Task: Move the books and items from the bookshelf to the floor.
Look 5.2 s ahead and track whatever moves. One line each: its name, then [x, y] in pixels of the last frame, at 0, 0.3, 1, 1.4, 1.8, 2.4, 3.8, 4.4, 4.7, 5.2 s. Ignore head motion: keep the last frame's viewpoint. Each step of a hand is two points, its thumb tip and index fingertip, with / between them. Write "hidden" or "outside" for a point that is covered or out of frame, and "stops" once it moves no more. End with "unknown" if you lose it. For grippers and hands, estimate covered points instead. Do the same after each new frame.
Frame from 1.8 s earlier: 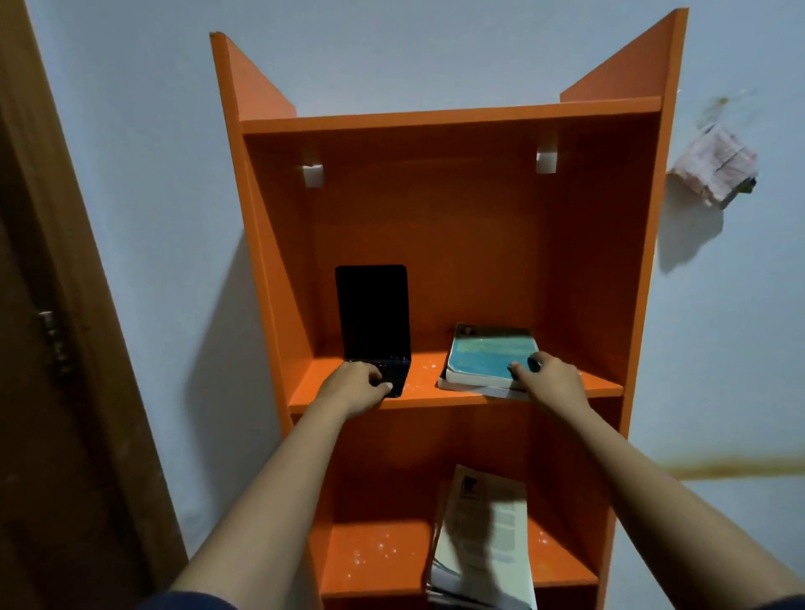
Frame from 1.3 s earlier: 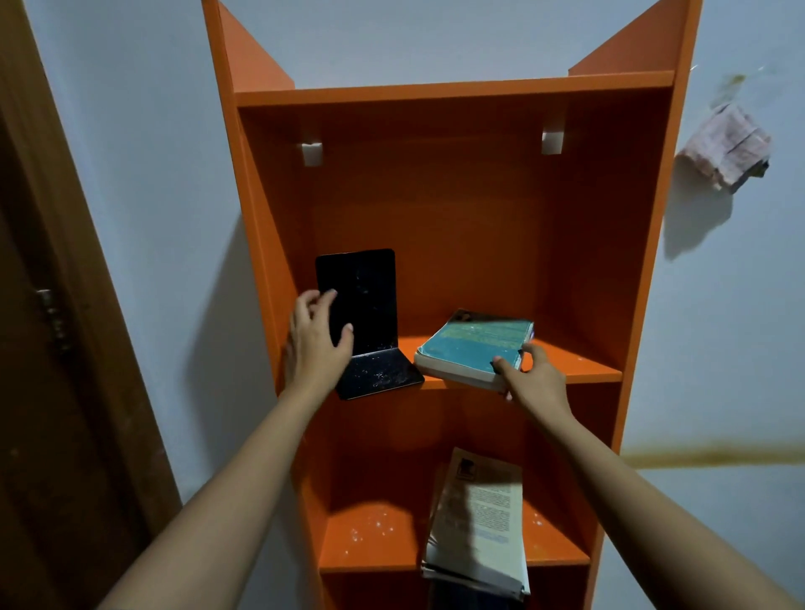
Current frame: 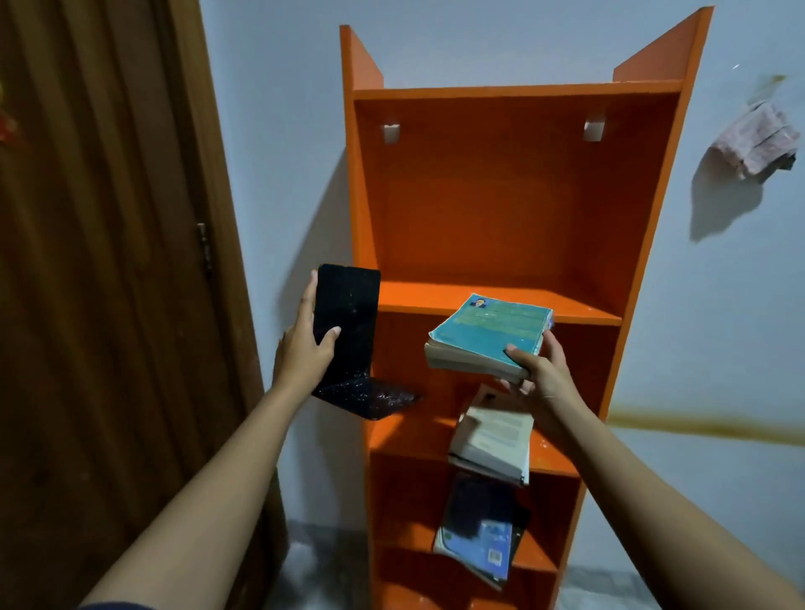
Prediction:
black metal bookend: [348, 337] [220, 471] outside outside outside outside outside stops
teal book: [489, 333] [389, 416] [263, 578] outside outside outside outside stops
blue textbook: [481, 528] [481, 528] [481, 528] [481, 528] [481, 528] [481, 528] [481, 528] [481, 528] [481, 528] [475, 544]
left hand: [338, 324]/[311, 268] [212, 454]/[172, 392] outside outside outside outside [202, 601]/[189, 603] [394, 503]/[388, 488] [438, 530]/[432, 513] [474, 566]/[450, 542]
right hand: [502, 350]/[530, 324] [401, 420]/[418, 403] [282, 571]/[284, 550] outside outside outside [274, 558]/[272, 540] [487, 458]/[493, 443] [517, 453]/[541, 455] [507, 454]/[504, 449]

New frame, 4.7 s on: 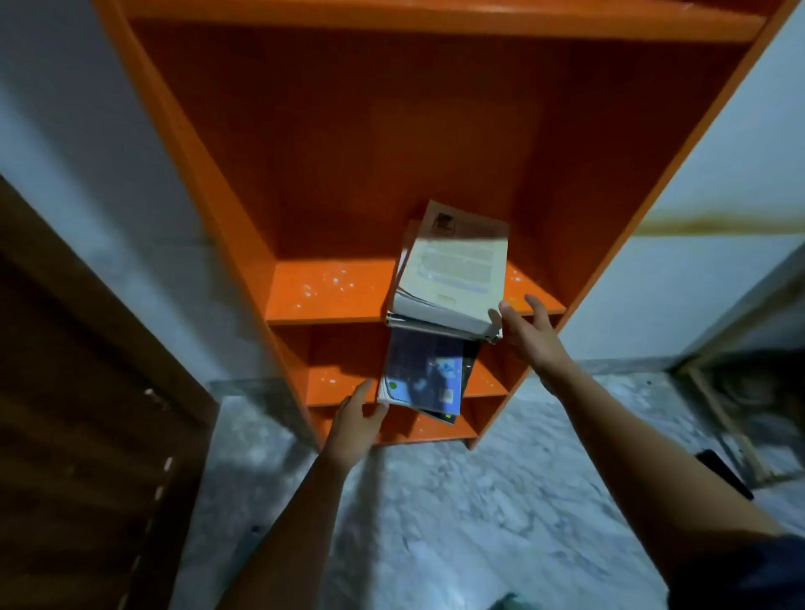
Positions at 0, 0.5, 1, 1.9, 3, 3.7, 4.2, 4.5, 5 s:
stack of thick cream books: [453, 268] [451, 282] [454, 295] [255, 544] [270, 570] [288, 573] [304, 572] [322, 570] hidden
blue textbook: [425, 371] [422, 370] [423, 367] outside outside outside [260, 597] [274, 589] [279, 574]
left hand: [385, 403]/[375, 380] [425, 406]/[397, 385] [435, 394]/[393, 377] outside outside outside outside outside outside
right hand: [497, 299]/[524, 292] [477, 297]/[469, 288] [480, 305]/[472, 293] [294, 547]/[299, 490] [289, 555]/[280, 540] [302, 573]/[295, 557] [310, 563]/[305, 549] [296, 556]/[291, 547] [306, 561]/[294, 550]

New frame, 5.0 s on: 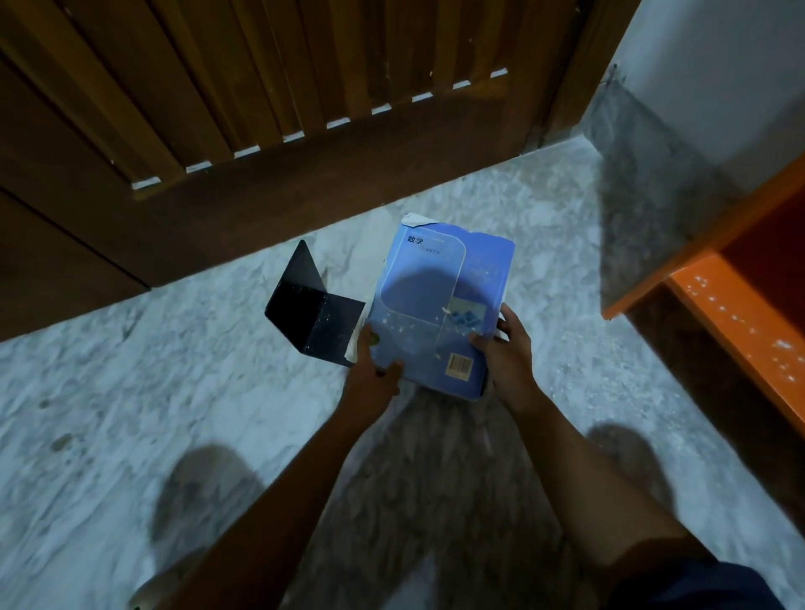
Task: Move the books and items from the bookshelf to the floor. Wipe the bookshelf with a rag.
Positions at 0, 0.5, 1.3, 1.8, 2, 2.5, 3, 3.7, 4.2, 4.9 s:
blue textbook: [438, 306] [444, 300] [467, 205] [467, 205] [467, 205] hidden hidden hidden hidden hidden
left hand: [403, 361]/[367, 320] [409, 316]/[382, 279] [420, 144]/[390, 109] unknown
right hand: [472, 340]/[483, 306] [469, 314]/[484, 299] [540, 173]/[552, 159] unknown

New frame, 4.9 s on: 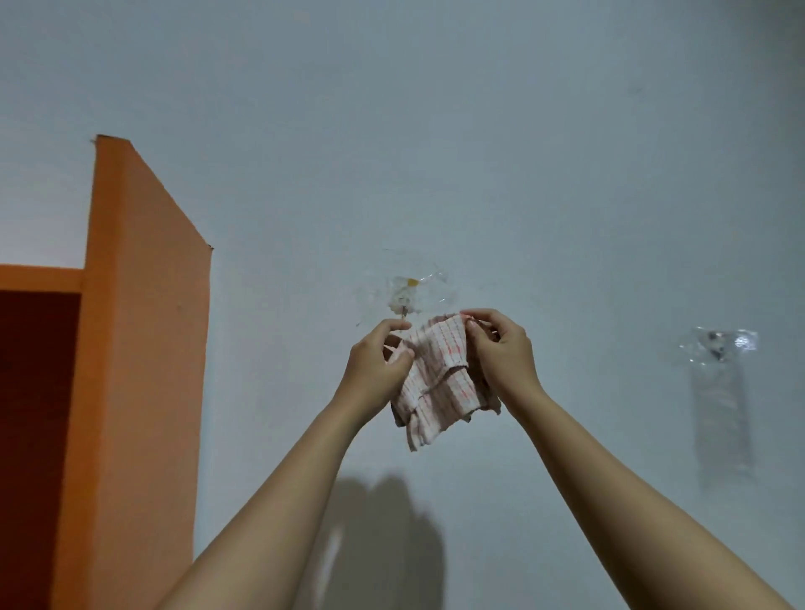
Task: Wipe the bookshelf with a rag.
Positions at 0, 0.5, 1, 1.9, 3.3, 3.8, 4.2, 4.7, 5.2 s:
pink striped rag: [439, 377] outside hidden hidden outside outside outside outside outside
left hand: [409, 345]/[415, 325] outside/[345, 606] unknown
right hand: [472, 320]/[459, 316] [493, 491]/[454, 479] unknown

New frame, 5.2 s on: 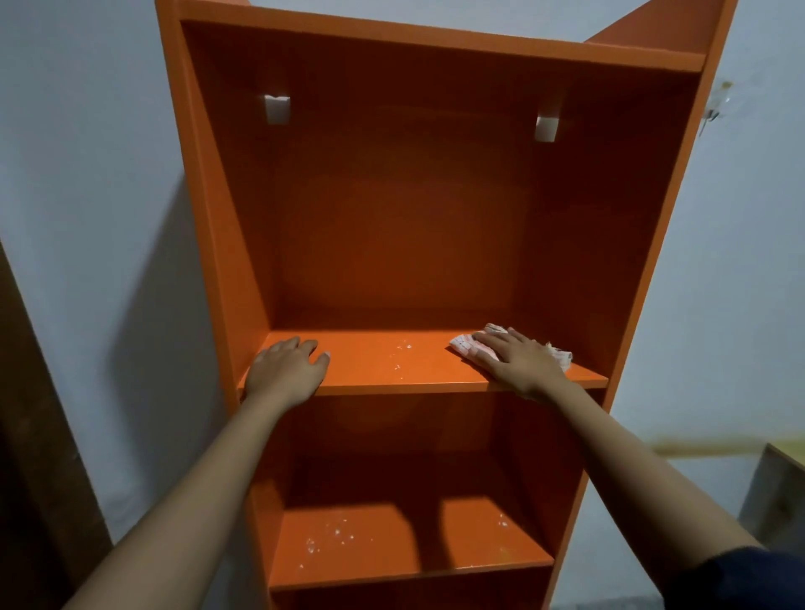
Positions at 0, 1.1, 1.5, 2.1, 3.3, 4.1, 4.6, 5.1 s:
pink striped rag: [497, 348] [399, 350] [401, 373] [355, 328] [333, 407] [504, 501] [481, 508] [402, 507]
left hand: [326, 349]/[314, 337] [307, 366]/[308, 352] [301, 375]/[305, 372] [238, 306]/[203, 268] [230, 377]/[221, 336] [319, 536]/[315, 537] [297, 565]/[292, 550] [299, 575]/[295, 563]
right hand: [473, 350]/[475, 331] [376, 355]/[370, 338] [384, 375]/[380, 356] [349, 321]/[335, 311] [313, 425]/[295, 409] [510, 504]/[509, 496] [478, 514]/[479, 499] [399, 510]/[399, 494]

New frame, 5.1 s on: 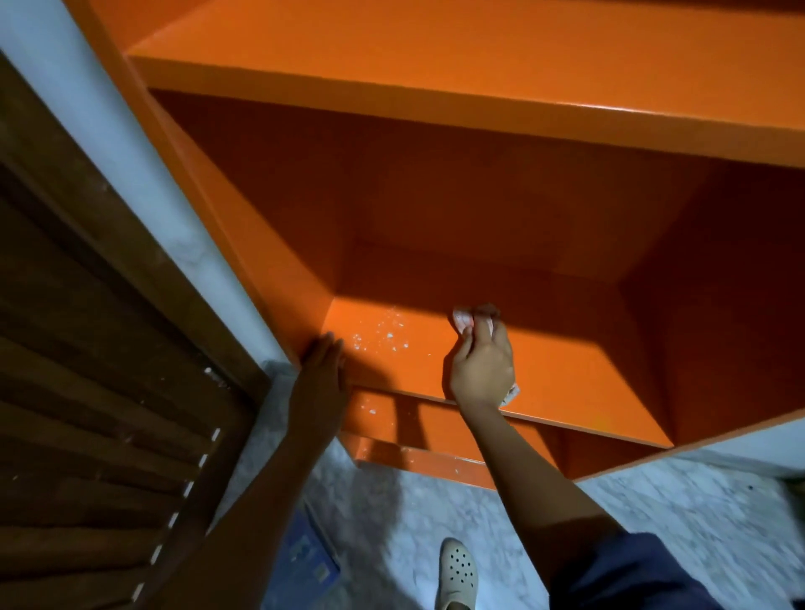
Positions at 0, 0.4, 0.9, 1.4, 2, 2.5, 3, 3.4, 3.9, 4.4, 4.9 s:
pink striped rag: [475, 330] [428, 303] [362, 313] [329, 350] [422, 365] [441, 355] [342, 355] [327, 368] [338, 372] [421, 390] [456, 455]
left hand: [340, 368]/[339, 353] [330, 370]/[332, 354] [297, 350]/[270, 321] [290, 335]/[264, 305] [290, 333]/[278, 304] [291, 333]/[270, 301] [288, 335]/[264, 306] [292, 331]/[273, 304] [290, 333]/[272, 303] [288, 335]/[277, 316] [294, 367]/[279, 340]
right hand: [470, 333]/[474, 313] [426, 308]/[424, 287] [364, 314]/[356, 300] [335, 363]/[322, 355] [430, 362]/[415, 357] [441, 367]/[437, 351] [340, 367]/[333, 356] [316, 368]/[308, 367] [329, 380]/[323, 393] [419, 401]/[414, 408] [453, 456]/[444, 459]

